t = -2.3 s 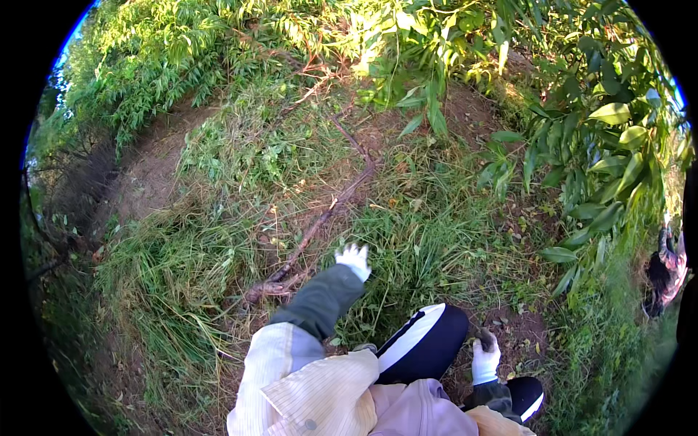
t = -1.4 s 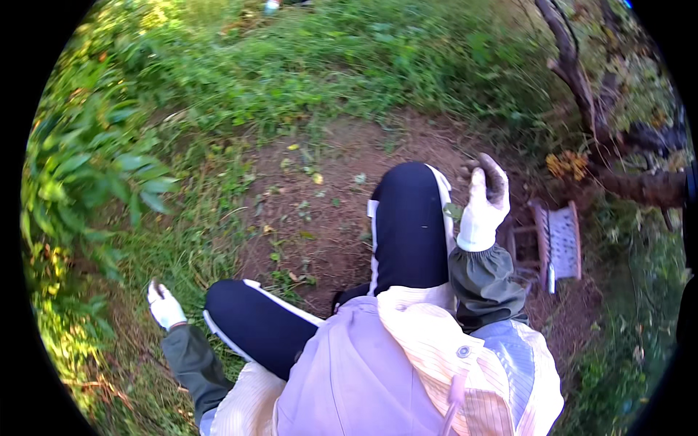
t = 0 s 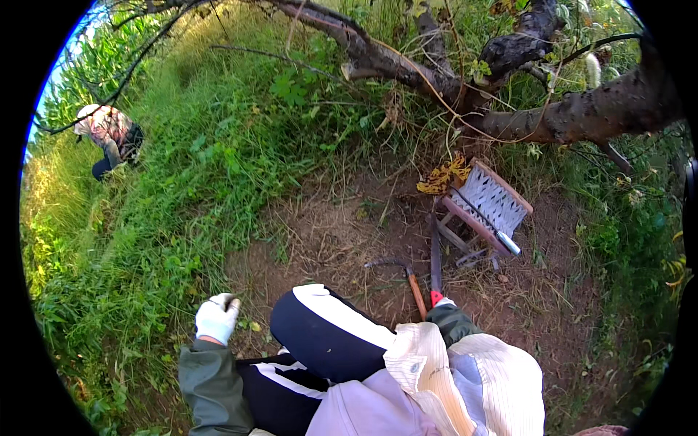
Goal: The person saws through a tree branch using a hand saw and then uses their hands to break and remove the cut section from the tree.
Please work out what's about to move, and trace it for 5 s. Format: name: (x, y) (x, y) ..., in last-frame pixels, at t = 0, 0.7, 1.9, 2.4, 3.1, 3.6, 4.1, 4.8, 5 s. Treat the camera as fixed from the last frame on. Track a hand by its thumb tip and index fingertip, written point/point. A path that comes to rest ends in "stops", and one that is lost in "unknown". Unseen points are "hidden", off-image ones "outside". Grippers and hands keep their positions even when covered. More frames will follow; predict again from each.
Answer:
pruning saw with red and black handle: (436, 281) (472, 291) (490, 205) (491, 207) (505, 216) (465, 196) (400, 172) (415, 185) (483, 219)
thin dry vine with withered leaves: (456, 116) (456, 116) (445, 91) (386, 147) (350, 225) (339, 224) (331, 231) (344, 273) (294, 252)
left hand: (236, 301)/(230, 298) (267, 270)/(253, 248) (424, 104)/(435, 75) (384, 154)/(370, 159) (345, 217)/(336, 227) (343, 215)/(334, 227) (336, 215)/(328, 226) (348, 266)/(342, 272) (298, 252)/(294, 259)
right hand: (430, 315)/(439, 308) (469, 310)/(474, 304) (484, 272)/(486, 252) (483, 276)/(489, 254) (484, 283)/(501, 265) (494, 255)/(504, 239) (457, 232)/(467, 206) (446, 244)/(460, 223) (499, 265)/(509, 253)

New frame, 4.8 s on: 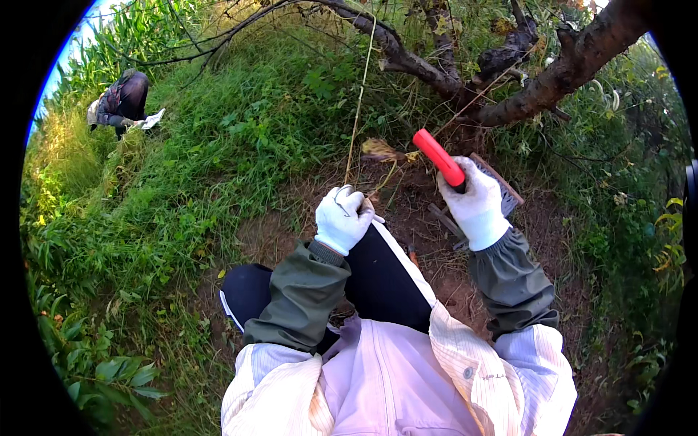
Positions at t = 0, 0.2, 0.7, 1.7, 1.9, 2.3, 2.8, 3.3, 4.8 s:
pruning saw with red and black handle: (420, 135) (469, 178) (470, 180) (471, 142) (476, 142) (484, 151) (487, 161) (459, 92) (453, 88)
thin dry vine with withered leaves: (365, 194) (325, 185) (315, 188) hidden hidden hidden hidden hidden hidden
left hand: (364, 203)/(359, 206) (323, 194)/(318, 201) (323, 207)/(317, 210) (324, 210)/(312, 188) (321, 205)/(313, 186) (276, 219)/(271, 205) (300, 228)/(295, 219) (325, 221)/(320, 214) (342, 214)/(336, 209)
right hand: (441, 179)/(450, 163) (484, 215)/(491, 205) (473, 215)/(483, 210) (474, 189)/(489, 171) (482, 196)/(501, 174) (492, 207)/(508, 185) (479, 216)/(484, 211) (457, 142)/(466, 143) (452, 136)/(458, 141)

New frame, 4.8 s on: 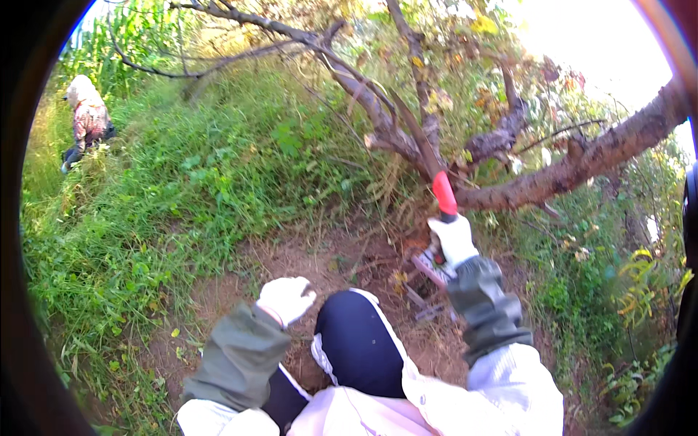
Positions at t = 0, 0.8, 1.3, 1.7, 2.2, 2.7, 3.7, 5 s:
pruning saw with red and black handle: (436, 170) (461, 223) (460, 228) (469, 240) (465, 245) (456, 248) (460, 243) (450, 179)
left hand: (313, 295)/(304, 288) (307, 283)/(299, 277) (303, 276)/(295, 272) (295, 276)/(288, 273) (288, 279)/(280, 275) (283, 281)/(277, 277) (280, 281)/(271, 275) (289, 275)/(281, 271)
right hand: (430, 220)/(436, 225) (455, 280)/(460, 280) (451, 281)/(455, 284) (458, 287)/(462, 287) (454, 295)/(459, 295) (445, 298)/(447, 298) (451, 298)/(454, 297) (454, 228)/(459, 234)

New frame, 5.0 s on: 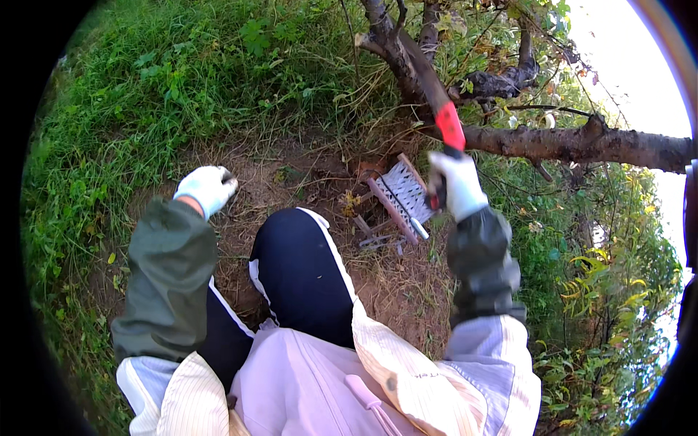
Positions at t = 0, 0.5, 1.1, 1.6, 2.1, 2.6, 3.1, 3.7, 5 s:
pruning saw with red and black handle: (442, 105) (441, 119) (429, 80) (429, 93) (427, 98) (415, 119) (419, 127) (424, 91) (444, 176)
right hand: (433, 157)/(437, 166) (428, 174)/(433, 181) (410, 120)/(413, 125) (406, 139)/(410, 149) (403, 141)/(405, 146) (382, 159)/(386, 165) (389, 169)/(392, 174) (402, 138)/(406, 143) (425, 213)/(429, 216)

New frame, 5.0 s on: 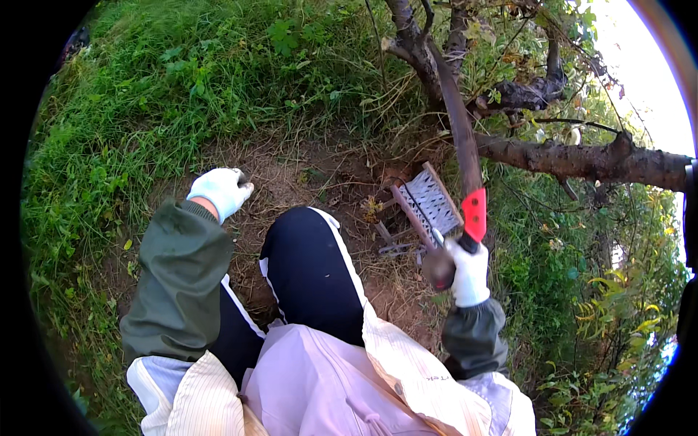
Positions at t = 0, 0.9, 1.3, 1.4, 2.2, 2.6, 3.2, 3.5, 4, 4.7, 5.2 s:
pruning saw with red and black handle: (472, 187) (461, 84) (469, 101) (463, 80) (489, 170) (460, 99) (455, 142) (428, 163) (443, 106) (414, 178) (409, 166)
left hand: (253, 186)/(242, 181) (259, 182)/(247, 178) (264, 185)/(253, 181) (262, 181)/(250, 178) (255, 189)/(244, 185) (253, 184)/(242, 183) (261, 186)/(250, 182) (255, 182)/(244, 179) (246, 184)/(234, 179) (242, 189)/(232, 181) (239, 187)/(229, 181)
right hand: (450, 224)/(454, 229) (448, 133)/(454, 140) (459, 153)/(464, 160) (450, 130)/(453, 138) (469, 219)/(469, 226) (447, 153)/(451, 162) (425, 187)/(426, 193) (391, 202)/(394, 207) (410, 152)/(414, 157) (385, 214)/(388, 216) (378, 202)/(382, 206)

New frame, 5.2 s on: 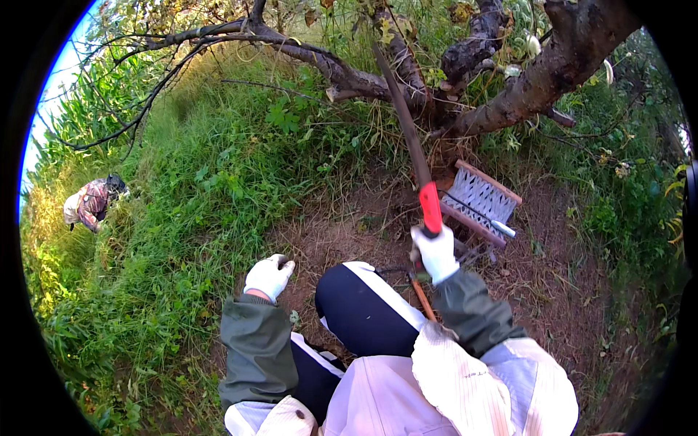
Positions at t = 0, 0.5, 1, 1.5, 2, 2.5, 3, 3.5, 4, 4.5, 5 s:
pruning saw with red and black handle: (425, 181) (424, 159) (416, 135) (418, 120) (416, 105) (416, 100) (417, 100) (427, 125) (414, 104) (410, 100) (418, 107)
left hand: (293, 263)/(286, 260) (291, 263)/(284, 260) (302, 259)/(293, 256) (301, 257)/(293, 254) (300, 254)/(293, 251) (298, 253)/(291, 252) (297, 253)/(290, 251) (315, 244)/(307, 235) (441, 183)/(407, 164) (444, 181)/(431, 183) (456, 187)/(437, 188)
right hand: (413, 228)/(418, 230) (409, 210)/(416, 212) (413, 191)/(418, 196) (411, 180)/(418, 186) (404, 162)/(409, 165) (412, 160)/(416, 165) (412, 159)/(418, 166) (421, 185)/(428, 189) (419, 148)/(432, 115) (418, 141)/(430, 103) (424, 146)/(430, 113)

